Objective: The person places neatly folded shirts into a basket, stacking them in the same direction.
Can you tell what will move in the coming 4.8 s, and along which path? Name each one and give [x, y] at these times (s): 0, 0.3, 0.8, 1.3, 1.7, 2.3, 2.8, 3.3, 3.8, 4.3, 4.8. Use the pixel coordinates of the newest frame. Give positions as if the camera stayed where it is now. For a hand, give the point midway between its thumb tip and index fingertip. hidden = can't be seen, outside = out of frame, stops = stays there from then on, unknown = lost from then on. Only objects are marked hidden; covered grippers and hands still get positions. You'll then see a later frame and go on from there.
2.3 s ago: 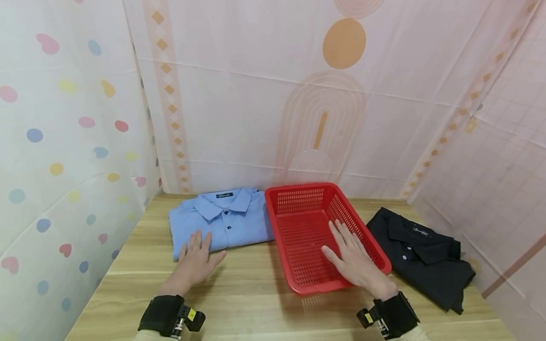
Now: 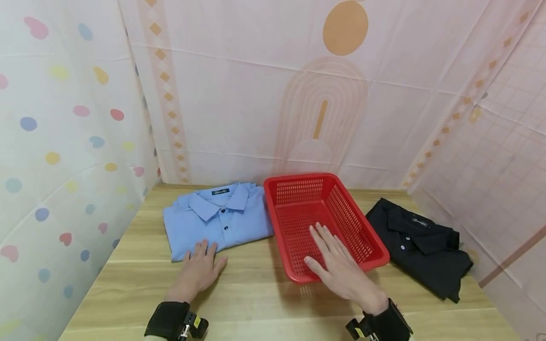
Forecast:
folded light blue polo shirt: [218, 219] [216, 222] [214, 228] [212, 232] [210, 235] [208, 239] [207, 242] [206, 244] [205, 248] [205, 251] [204, 253]
left hand: [209, 250] [209, 253] [206, 259] [203, 265] unknown

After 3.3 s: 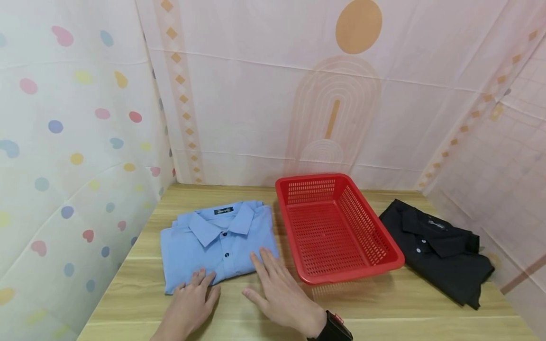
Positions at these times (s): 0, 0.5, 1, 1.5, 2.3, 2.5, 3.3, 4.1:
left hand: [207, 278] [204, 283] [202, 288] stops
right hand: [237, 269] [245, 258] [250, 253] [252, 249] [257, 243] [256, 241] [251, 243] [251, 244]

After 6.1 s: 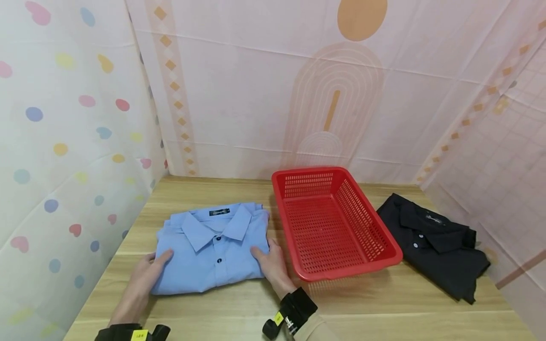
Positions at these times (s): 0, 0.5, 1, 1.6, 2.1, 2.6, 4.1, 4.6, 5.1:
folded light blue polo shirt: [212, 248] [213, 247] [211, 245] [211, 240] [209, 237] [210, 235] [213, 228] [220, 226] [228, 223]
left hand: [151, 249] [153, 245] [152, 237] [149, 230] [148, 228] [149, 229] [153, 223] [160, 219] [169, 215]
right hand: [246, 239] [246, 238] [242, 236] [243, 228] [243, 225] [245, 221] [251, 213] [258, 211] [264, 209]

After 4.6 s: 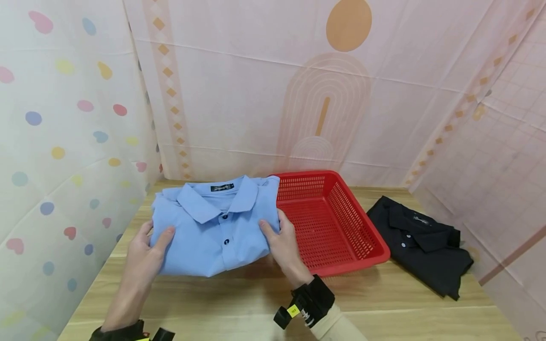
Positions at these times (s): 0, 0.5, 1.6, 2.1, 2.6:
folded light blue polo shirt: [215, 226] [223, 224] [246, 217] [257, 213] hidden
left hand: [156, 220] [165, 216] [193, 210] [203, 207] unknown
right hand: [251, 212] [257, 210] [278, 206] [288, 204] unknown

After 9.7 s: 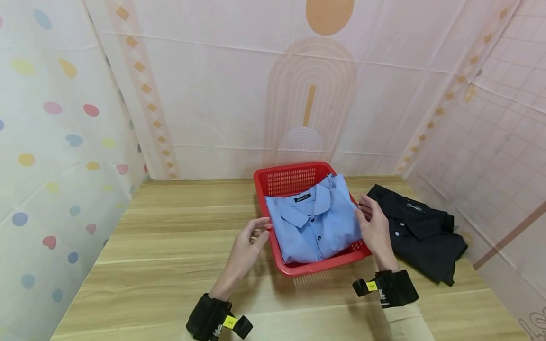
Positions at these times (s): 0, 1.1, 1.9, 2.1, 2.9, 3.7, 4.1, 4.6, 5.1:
left hand: [257, 224] [247, 234] [246, 237] [246, 237] [255, 238] [262, 242] [263, 243] [263, 246] [261, 247]
right hand: [345, 202] [360, 218] [362, 223] [363, 223] [385, 226] [395, 236] [395, 239] [383, 247] [382, 251]

